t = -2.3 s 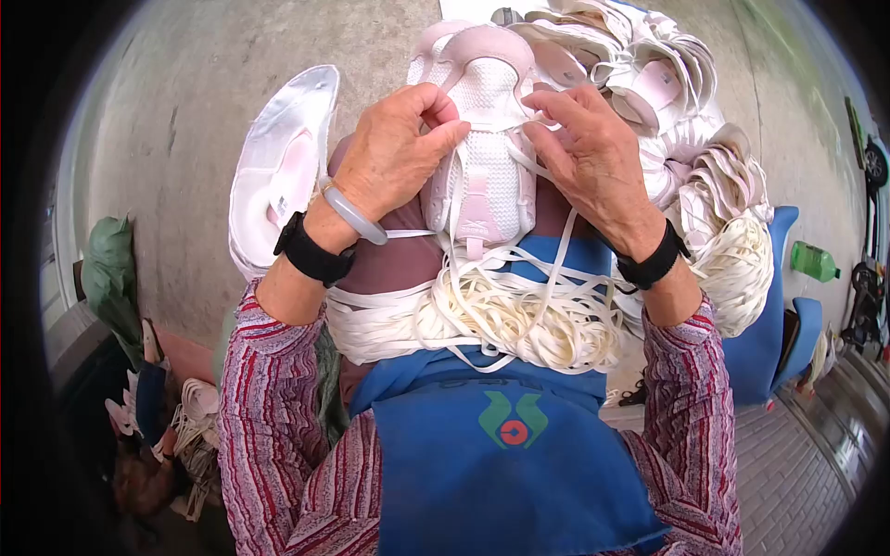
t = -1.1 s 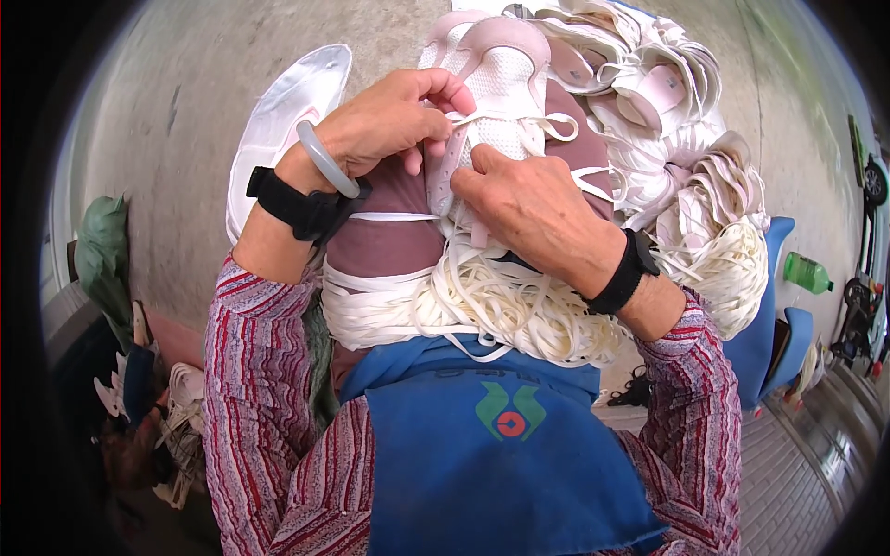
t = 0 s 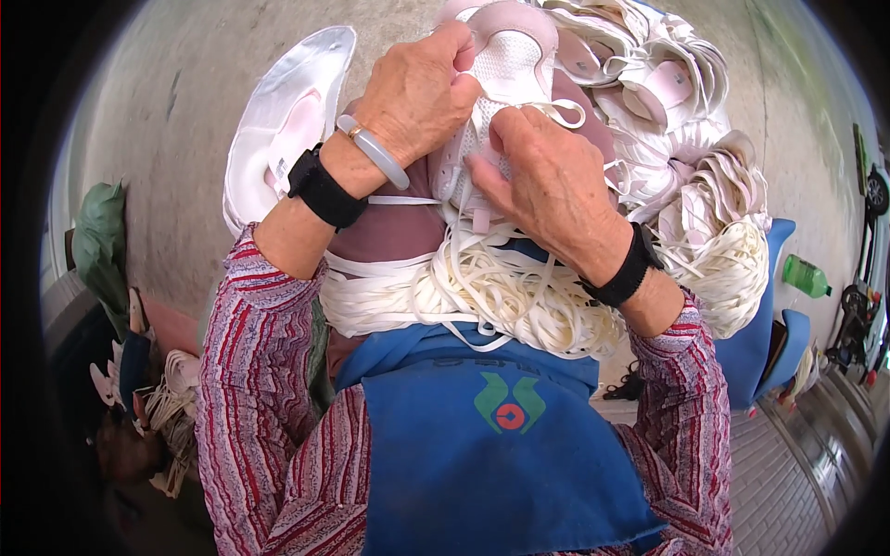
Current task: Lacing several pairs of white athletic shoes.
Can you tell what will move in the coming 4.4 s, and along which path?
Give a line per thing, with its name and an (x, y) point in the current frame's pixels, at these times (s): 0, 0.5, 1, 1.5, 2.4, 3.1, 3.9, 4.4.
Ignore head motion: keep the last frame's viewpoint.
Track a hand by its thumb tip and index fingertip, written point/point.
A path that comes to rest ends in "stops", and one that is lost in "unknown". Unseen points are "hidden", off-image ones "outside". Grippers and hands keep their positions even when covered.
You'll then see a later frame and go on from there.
white and pink shoe upper: (489, 108) (498, 89) (497, 114) stops
flat white shoelace: (521, 104) (483, 92) (500, 132) (541, 138) (484, 206) (513, 146) stops
left hand: (465, 69)/(460, 60) (477, 92)/(471, 96) (481, 103)/(466, 104) (491, 159)/(462, 188) (517, 163)/(507, 192) (514, 204)/(484, 226) (479, 230)/(451, 258) (507, 185)/(467, 193)
right hand: (478, 165)/(505, 143) (480, 142)/(497, 126) (530, 201)/(543, 195) (558, 166)/(577, 147) (541, 249)/(543, 246) (529, 112)/(537, 116) (564, 87)/(568, 76) (534, 123)/(547, 108)

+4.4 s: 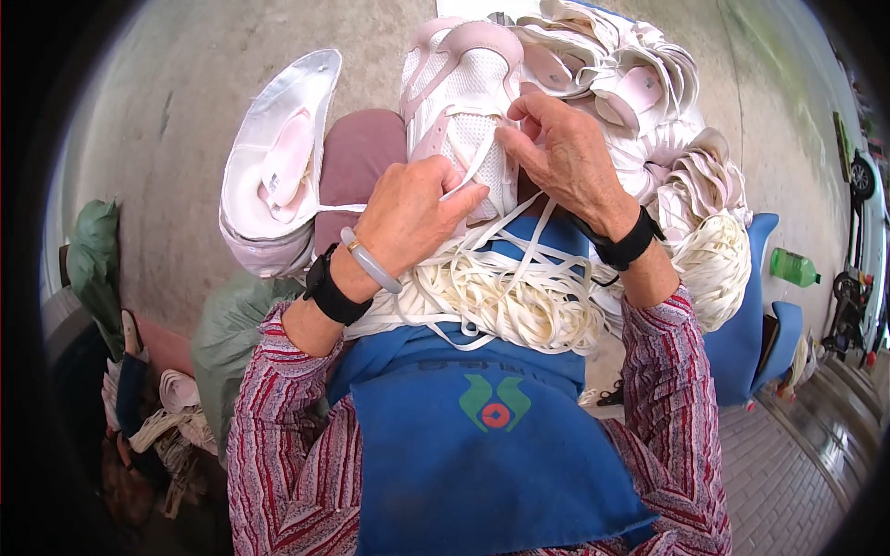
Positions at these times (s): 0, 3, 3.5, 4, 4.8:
white and pink shoe upper: (467, 122) (479, 91) (474, 141) (474, 141) (465, 131)
flat white shoelace: (481, 150) (709, 268) (739, 272) (834, 291) (264, 112)
left hand: (481, 191)/(445, 201) (494, 108)/(518, 127) (497, 146)/(503, 78) (491, 62)/(607, 105) unknown

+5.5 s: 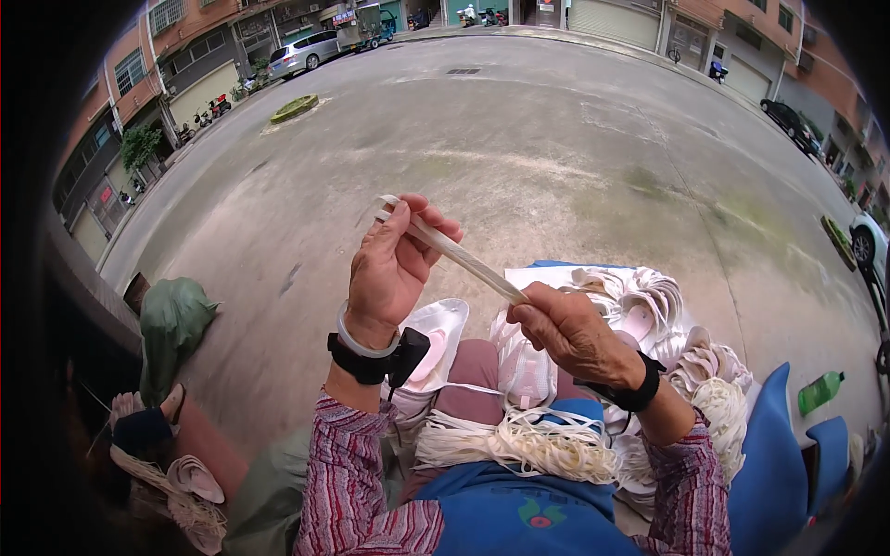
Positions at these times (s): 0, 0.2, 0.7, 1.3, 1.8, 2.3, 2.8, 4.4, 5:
flat white shoelace: (466, 260) (524, 232) (705, 250) (736, 255) (718, 236) (474, 343) (464, 357) (534, 342) (539, 344)
left hand: (392, 203)/(419, 198) (454, 209)/(495, 209) (639, 301)/(642, 305) (637, 301)/(640, 309) (558, 270)/(581, 296) (164, 286)/(160, 306) (398, 292)/(416, 289) (522, 356)/(512, 349) (521, 355)/(506, 355)
right hand: (518, 312)/(518, 319) (572, 271)/(558, 290) (782, 155)/(756, 155) (834, 158)/(813, 145) (833, 184)/(812, 160) (580, 339)/(578, 337) (533, 348)/(534, 344) (556, 344)/(558, 340) (536, 385)/(543, 387)

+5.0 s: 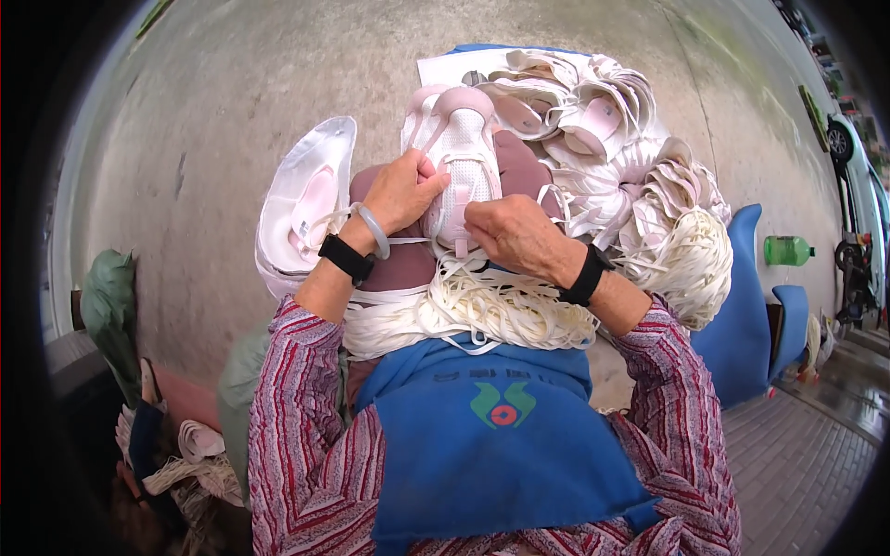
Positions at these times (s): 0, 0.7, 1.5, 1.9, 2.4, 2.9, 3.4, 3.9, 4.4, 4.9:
white and pink shoe upper: (462, 167) (489, 201) (489, 201) (489, 201) (489, 201) (489, 201) (448, 166) (456, 167) stops
flat white shoelace: (470, 158) (496, 133) (529, 124) (530, 115) (649, 250) (605, 300) (459, 219) (439, 193) (451, 211) (455, 207)
left hand: (446, 178)/(426, 180) (460, 117)/(475, 120) (526, 116)/(527, 131) (517, 120)/(512, 119) (489, 182)/(513, 246) (478, 181)/(488, 183) (450, 190)/(456, 211) (427, 205)/(430, 192) (441, 230)/(440, 237) (486, 254)/(480, 249)
right hand: (474, 223)/(484, 223) (520, 132)/(501, 131) (550, 102)/(520, 96) (573, 78)/(547, 79) unknown

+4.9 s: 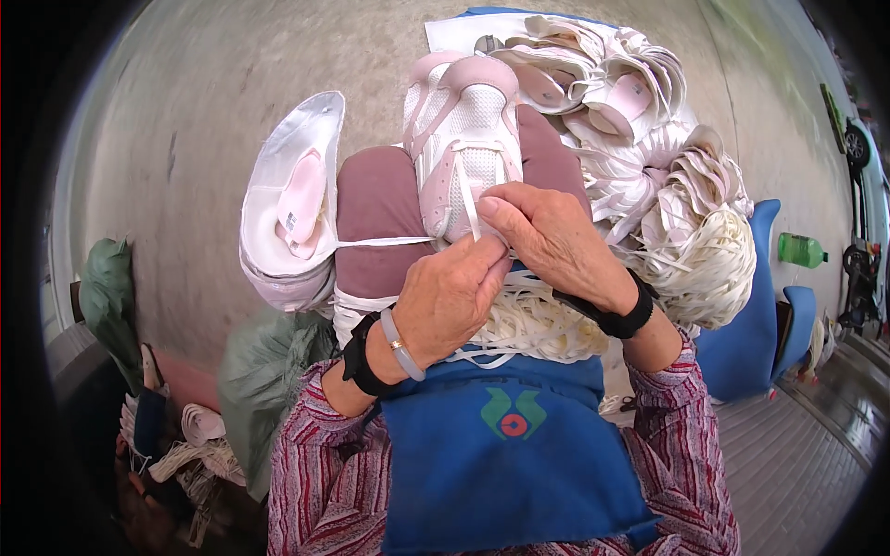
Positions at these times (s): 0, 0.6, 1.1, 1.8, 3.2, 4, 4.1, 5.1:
flat white shoelace: (470, 206) (480, 217) (489, 206) (443, 161) (479, 157) stops
left hand: (505, 264)/(498, 258) (434, 207)/(458, 224) (432, 183)/(447, 213) (165, 297)/(166, 282) (418, 180)/(414, 181) (425, 159)/(428, 158) (425, 158)/(428, 158) (439, 150)/(430, 154)
right hand: (489, 203)/(495, 209) (495, 202)/(487, 219) (503, 243)/(510, 260) (629, 154)/(629, 171) (561, 194)/(558, 186) (533, 165)/(531, 164) (532, 165)/(530, 165) (521, 161)/(532, 151)

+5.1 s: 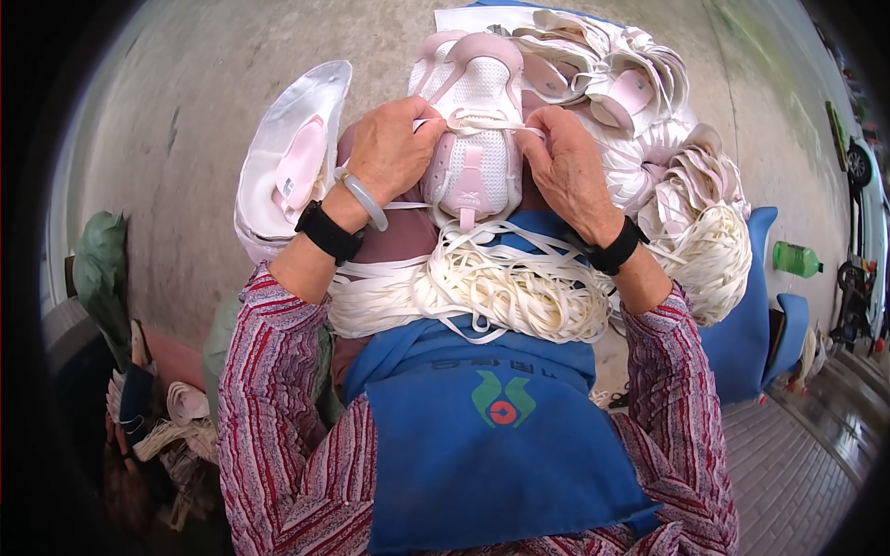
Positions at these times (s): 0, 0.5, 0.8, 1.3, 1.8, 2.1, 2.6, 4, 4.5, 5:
white and pink shoe upper: (474, 128) (473, 125) (477, 127) (475, 124) (472, 95) (469, 106) (474, 108) (475, 128) (475, 128) (483, 128)
flat white shoelace: (480, 124) (477, 122) (473, 123) (474, 116) (523, 122) (473, 112) (480, 112) (550, 230) (538, 229) (513, 215)
left hand: (441, 121)/(432, 125) (445, 123)/(434, 117) (452, 164)/(445, 121) (441, 156)/(435, 105) (445, 158)/(433, 110) (438, 158)/(432, 113) (432, 159)/(434, 117) (622, 366)/(600, 355) (515, 222)/(513, 247) (463, 129)/(455, 123)
right hand: (521, 135)/(533, 127) (511, 164)/(525, 160) (520, 165)/(524, 168) (513, 157)/(512, 145) (451, 164)/(454, 149) (461, 145)/(463, 132) (448, 142)/(454, 139) (549, 186)/(517, 213) (540, 237)/(526, 258) (516, 242)/(501, 259)

